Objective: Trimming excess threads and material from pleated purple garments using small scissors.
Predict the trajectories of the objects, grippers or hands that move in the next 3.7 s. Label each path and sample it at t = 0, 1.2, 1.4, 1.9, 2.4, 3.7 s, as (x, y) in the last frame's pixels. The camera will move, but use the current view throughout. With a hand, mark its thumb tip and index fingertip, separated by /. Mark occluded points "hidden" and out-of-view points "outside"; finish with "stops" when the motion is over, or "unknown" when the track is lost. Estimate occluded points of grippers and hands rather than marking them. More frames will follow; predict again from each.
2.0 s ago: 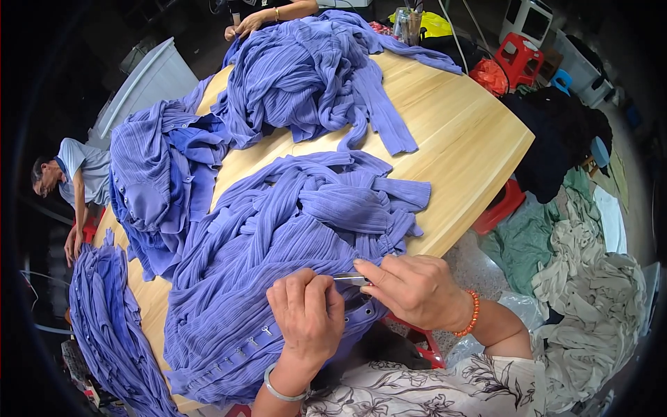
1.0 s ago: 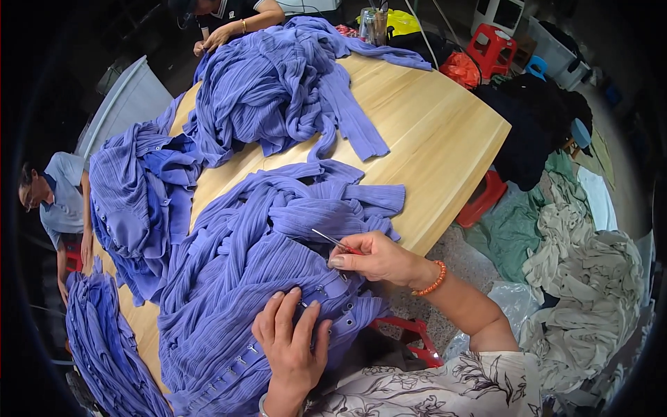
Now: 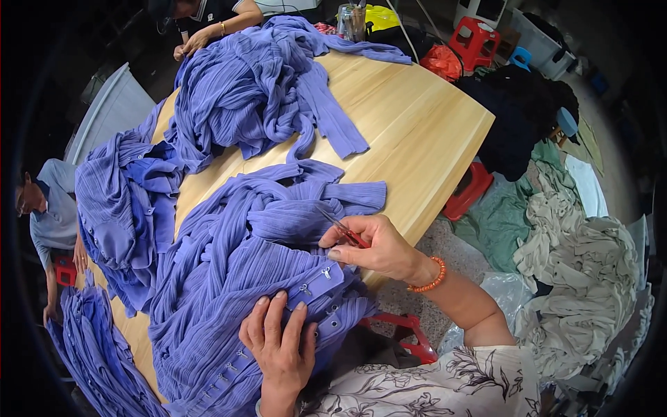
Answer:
red-handled thread snips: (346, 231) (356, 253) (355, 254) (347, 250) (356, 257) (384, 249)
right hand: (330, 254)/(322, 246) (339, 267)/(331, 246) (338, 265)/(331, 245) (335, 262)/(329, 248) (348, 274)/(342, 248) (362, 264)/(373, 245)

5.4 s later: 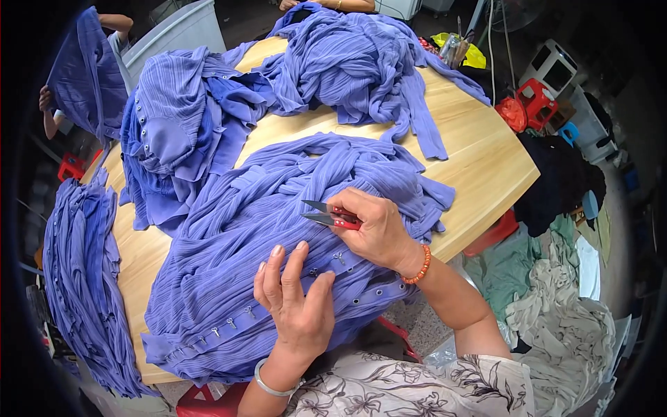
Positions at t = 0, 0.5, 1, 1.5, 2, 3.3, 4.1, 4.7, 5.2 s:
red-handled thread snips: (333, 216) (331, 219) (331, 222) (333, 222) (334, 221) (339, 284) (347, 272) (315, 354) (310, 345)
pleated purple garment with hooks: (276, 266) (276, 266) (270, 262) (271, 263) (272, 262) (275, 263) (262, 268) stops
left hand: (326, 283)/(328, 277) (331, 300)/(325, 294) (345, 279)/(335, 271) (340, 277)/(337, 270) (326, 284)/(329, 281) (312, 311)/(309, 311) (274, 340)/(239, 317) (226, 354)/(190, 335) (224, 352)/(188, 333)
right hand: (332, 222)/(334, 210) (330, 223)/(332, 212) (330, 225)/(334, 215) (332, 225)/(336, 215) (333, 227)/(335, 215) (348, 293)/(333, 269) (343, 278)/(329, 255) (309, 337)/(292, 332) (314, 332)/(290, 323)

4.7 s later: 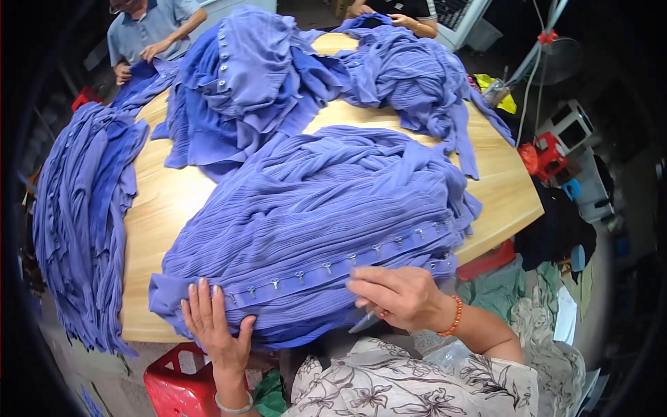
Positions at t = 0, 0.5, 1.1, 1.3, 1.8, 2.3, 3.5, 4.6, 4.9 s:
red-handled thread snips: (371, 317) (366, 309) (385, 274) (389, 272) (378, 271) (374, 274) (397, 271) (464, 243) (469, 243)
pleated purple garment with hooks: (311, 235) (311, 235) (288, 239) (292, 237) (293, 237) (298, 238) (327, 236) (322, 241) (324, 241)
left hand: (253, 316)/(215, 288) (251, 313)/(213, 285) (206, 318)/(180, 302) (208, 318)/(180, 301) (204, 317)/(179, 303) (195, 313)/(193, 299) (166, 322)/(166, 313) (170, 318)/(166, 307) (171, 318)/(167, 307)
right hand: (365, 301)/(354, 292) (368, 297)/(355, 282) (391, 262)/(368, 247) (391, 263)/(368, 245) (388, 263)/(365, 242) (382, 265)/(360, 245) (403, 256)/(394, 238) (462, 234)/(461, 220) (466, 232)/(464, 219)

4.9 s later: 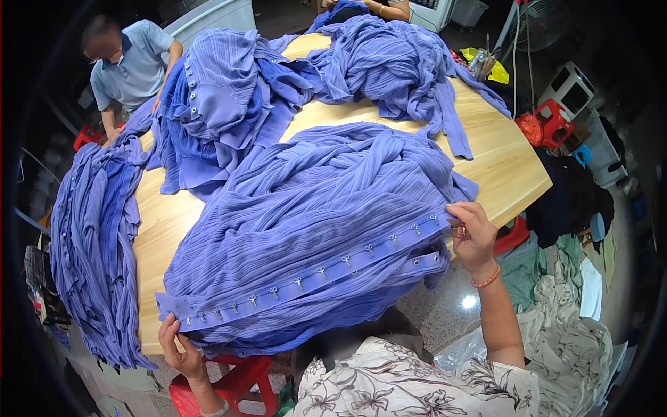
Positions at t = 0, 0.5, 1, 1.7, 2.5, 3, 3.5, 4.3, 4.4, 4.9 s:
red-handled thread snips: (459, 231) (466, 223) (476, 211) (439, 150) (449, 163) (440, 166) (433, 166) (430, 169) (430, 171) (441, 175)
pleated purple garment with hooks: (307, 246) (286, 250) (281, 247) (289, 230) (343, 200) (350, 196) (355, 195) (355, 196) (359, 192) (368, 183)
left hand: (178, 332)/(174, 323) (182, 331)/(179, 322) (183, 330)/(181, 324) (153, 296)/(155, 295) (320, 268)/(323, 220) (392, 218)/(395, 196) (414, 290)/(422, 278) (406, 205)/(409, 197) (416, 208)/(417, 203) (421, 188)/(418, 191)
right hand: (455, 219)/(449, 206) (466, 215)/(459, 194) (471, 206)/(465, 193) (428, 162)/(431, 169) (433, 163)/(427, 176) (426, 170)/(423, 185) (419, 169)/(416, 182) (417, 172)/(411, 181) (417, 173)/(410, 181) (430, 188)/(428, 157)

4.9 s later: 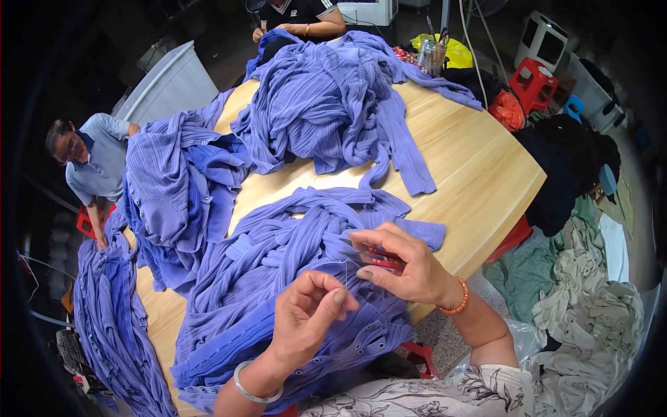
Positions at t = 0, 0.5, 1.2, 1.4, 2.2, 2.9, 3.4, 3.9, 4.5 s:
red-handled thread snips: (373, 256) (371, 218) (418, 240) (391, 276) (369, 263) (373, 258) (368, 245) (362, 242) (345, 278)
pleated purple garment with hooks: (279, 304) (285, 302) (296, 303) (299, 302) (299, 296) (296, 298) (280, 299) stops
left hand: (340, 292)/(342, 291) (337, 282)/(335, 274) (339, 262)/(330, 251) (340, 267)/(333, 266) (334, 254)/(330, 250) (334, 250)/(333, 249) (309, 298)/(306, 277) (307, 280)/(315, 281) (309, 280)/(318, 281)
right hand: (361, 277)/(355, 239) (361, 219)/(355, 223) (409, 240)/(405, 218) (384, 286)/(381, 256) (369, 273)/(367, 246) (352, 273)/(357, 246) (346, 254)/(348, 254) (345, 255)/(349, 232) (344, 291)/(332, 263)

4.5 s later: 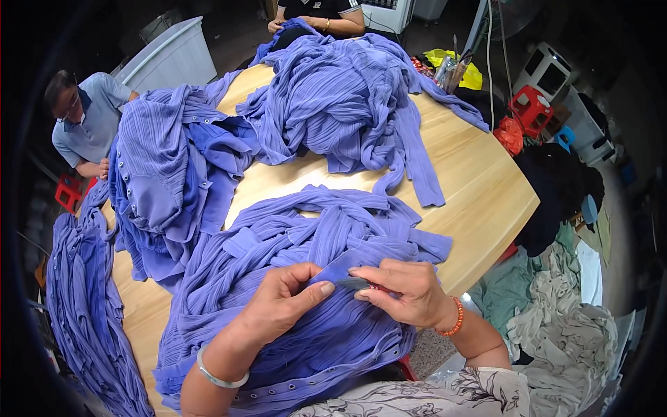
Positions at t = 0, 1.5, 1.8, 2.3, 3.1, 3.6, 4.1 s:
red-handled thread snips: (365, 285) (344, 304) (351, 295) (346, 301) (343, 307) (360, 287) (351, 280)
pleated purple garment with hooks: (290, 302) (277, 310) (276, 310) (274, 312) (271, 312) (270, 312) (268, 316)
left hand: (330, 285)/(337, 286) (309, 297)/(315, 281) stops
right hand: (362, 297)/(354, 268) (347, 316)/(337, 287) (352, 308)/(344, 277) (350, 313)/(339, 284) (355, 315)/(339, 293) (348, 314)/(341, 263) (332, 298)/(344, 291)

